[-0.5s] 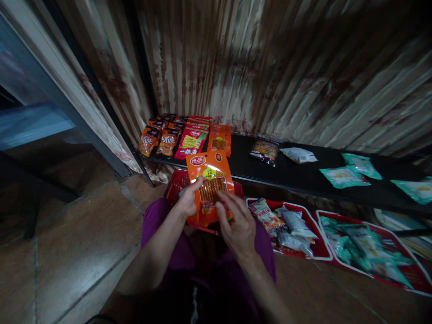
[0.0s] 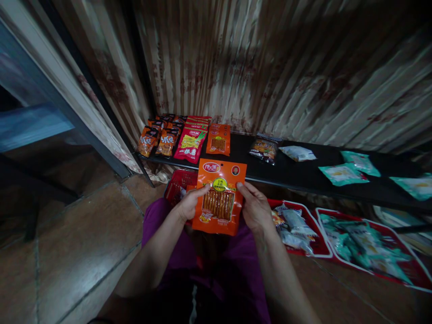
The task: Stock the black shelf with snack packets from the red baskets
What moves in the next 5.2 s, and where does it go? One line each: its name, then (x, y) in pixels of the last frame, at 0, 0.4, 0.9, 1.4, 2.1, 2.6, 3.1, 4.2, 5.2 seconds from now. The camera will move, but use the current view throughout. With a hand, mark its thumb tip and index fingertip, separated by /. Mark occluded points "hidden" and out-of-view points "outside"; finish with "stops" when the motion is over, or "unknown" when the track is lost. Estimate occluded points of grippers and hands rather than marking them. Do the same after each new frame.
orange snack stick packet: (219, 197) (222, 196) (222, 196) (224, 193) (223, 177) (223, 174) (226, 171) (221, 181) (222, 173)
left hand: (210, 185)/(218, 188) (209, 177)/(214, 178) (210, 177)/(213, 176) (211, 188)/(214, 182) (211, 170)/(211, 168) (210, 179)/(214, 168) (215, 193)/(216, 170) (210, 200)/(211, 180) (215, 174)/(213, 165)
right hand: (236, 183)/(237, 181) (241, 184)/(243, 182) (242, 182)/(243, 181) (240, 178)/(245, 176) (237, 198)/(237, 191) (233, 199)/(236, 189) (235, 196)/(239, 187) (236, 193)/(236, 186) (231, 174)/(232, 170)

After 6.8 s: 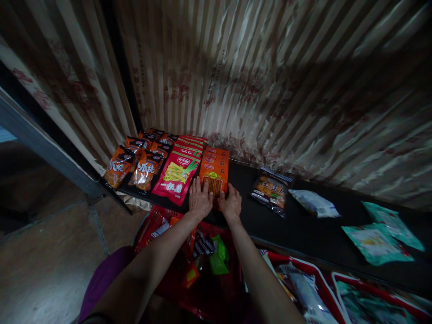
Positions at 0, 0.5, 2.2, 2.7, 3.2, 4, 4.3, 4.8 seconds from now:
orange snack stick packet: (213, 184) (214, 184) (208, 204) stops
orange snack stick packet: hidden hidden hidden (185, 256) (191, 265) (195, 317) (200, 315) outside

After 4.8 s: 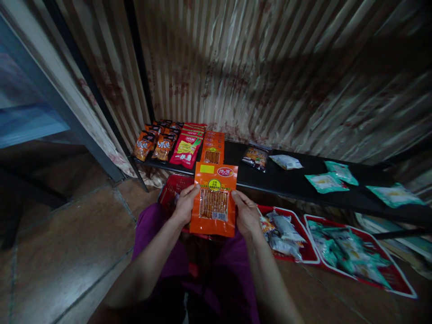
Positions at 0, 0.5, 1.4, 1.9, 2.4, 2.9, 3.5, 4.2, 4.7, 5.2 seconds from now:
orange snack stick packet: (213, 201) (214, 198) (213, 181) (216, 181) (218, 181) (219, 179) (207, 178) (203, 190) (212, 203) (214, 204)
left hand: (202, 185)/(203, 186) (201, 184)/(202, 184) (200, 168)/(200, 170) (202, 167)/(202, 169) (205, 175)/(205, 170) (209, 175)/(201, 167) (207, 174)/(208, 170) (196, 176)/(196, 179) (201, 183)/(208, 188) (201, 183)/(207, 187)
right hand: (232, 192)/(231, 191) (233, 191)/(232, 189) (225, 204)/(227, 194) (225, 205)/(227, 196) (226, 205)/(229, 198) (226, 202)/(228, 193) (220, 213)/(211, 193) (210, 216)/(206, 198) (232, 185)/(229, 184) (235, 185)/(234, 184)

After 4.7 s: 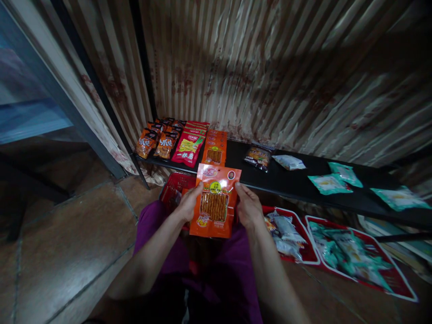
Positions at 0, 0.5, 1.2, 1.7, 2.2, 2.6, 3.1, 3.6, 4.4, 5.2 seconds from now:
orange snack stick packet: (215, 202) (216, 203) (220, 200) (217, 195) (219, 192) (216, 181) (219, 176) (218, 176) (219, 179) (221, 180)
left hand: (204, 182)/(210, 187) (204, 182)/(210, 185) (210, 191)/(211, 187) (207, 185)/(208, 182) (211, 187)/(212, 183) (208, 174)/(208, 173) (210, 175)/(211, 168) (213, 198)/(214, 175) (211, 203)/(213, 178) (216, 200)/(211, 171)
right hand: (235, 184)/(232, 183) (238, 184)/(237, 183) (239, 180)/(239, 180) (234, 184)/(234, 184) (236, 180)/(237, 181) (233, 195)/(233, 194) (231, 198)/(234, 189) (231, 197)/(236, 189) (230, 201)/(235, 195) (231, 199)/(233, 194)

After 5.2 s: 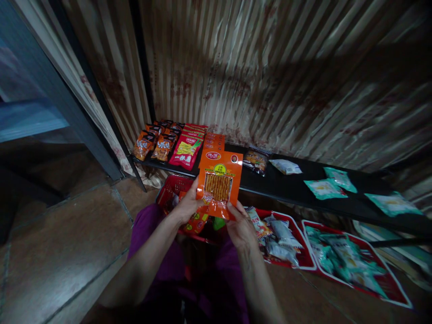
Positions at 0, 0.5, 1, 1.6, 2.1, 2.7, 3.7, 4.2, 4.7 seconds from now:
orange snack stick packet: (218, 184) (221, 184) (210, 184) (207, 193) (211, 201) (213, 200) (208, 189) (216, 184) (216, 183)
left hand: (212, 204)/(208, 175) (214, 197)/(207, 175) (203, 185)/(217, 186) (197, 187)/(209, 190) (201, 196)/(209, 196) (200, 188)/(201, 185) (198, 175)/(197, 175) (203, 196)/(207, 181) (205, 203)/(208, 181)
right hand: (227, 204)/(230, 199) (229, 202)/(232, 194) (206, 212)/(201, 197) (225, 196)/(229, 186) (228, 185)/(229, 185) (229, 186)/(231, 186) (223, 207)/(223, 201) (228, 202)/(232, 197) (228, 202)/(232, 197)

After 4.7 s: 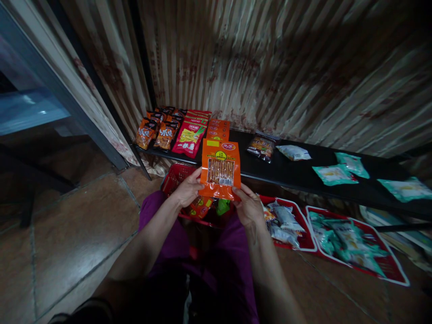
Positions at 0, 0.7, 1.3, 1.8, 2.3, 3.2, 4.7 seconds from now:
orange snack stick packet: (221, 169) (218, 170) (220, 168) (223, 175) (219, 179) (219, 142) (219, 142)
left hand: (209, 189)/(212, 167) (211, 186)/(209, 167) (223, 196)/(225, 175) (217, 193)/(221, 182) (208, 187)/(206, 181) (210, 148)/(209, 141) (221, 154)/(217, 142)
right hand: (233, 187)/(236, 182) (229, 186)/(236, 175) (224, 182)/(218, 175) (228, 180)/(227, 179) (227, 180)/(225, 180) (227, 144)/(227, 144) (218, 139)/(218, 133)

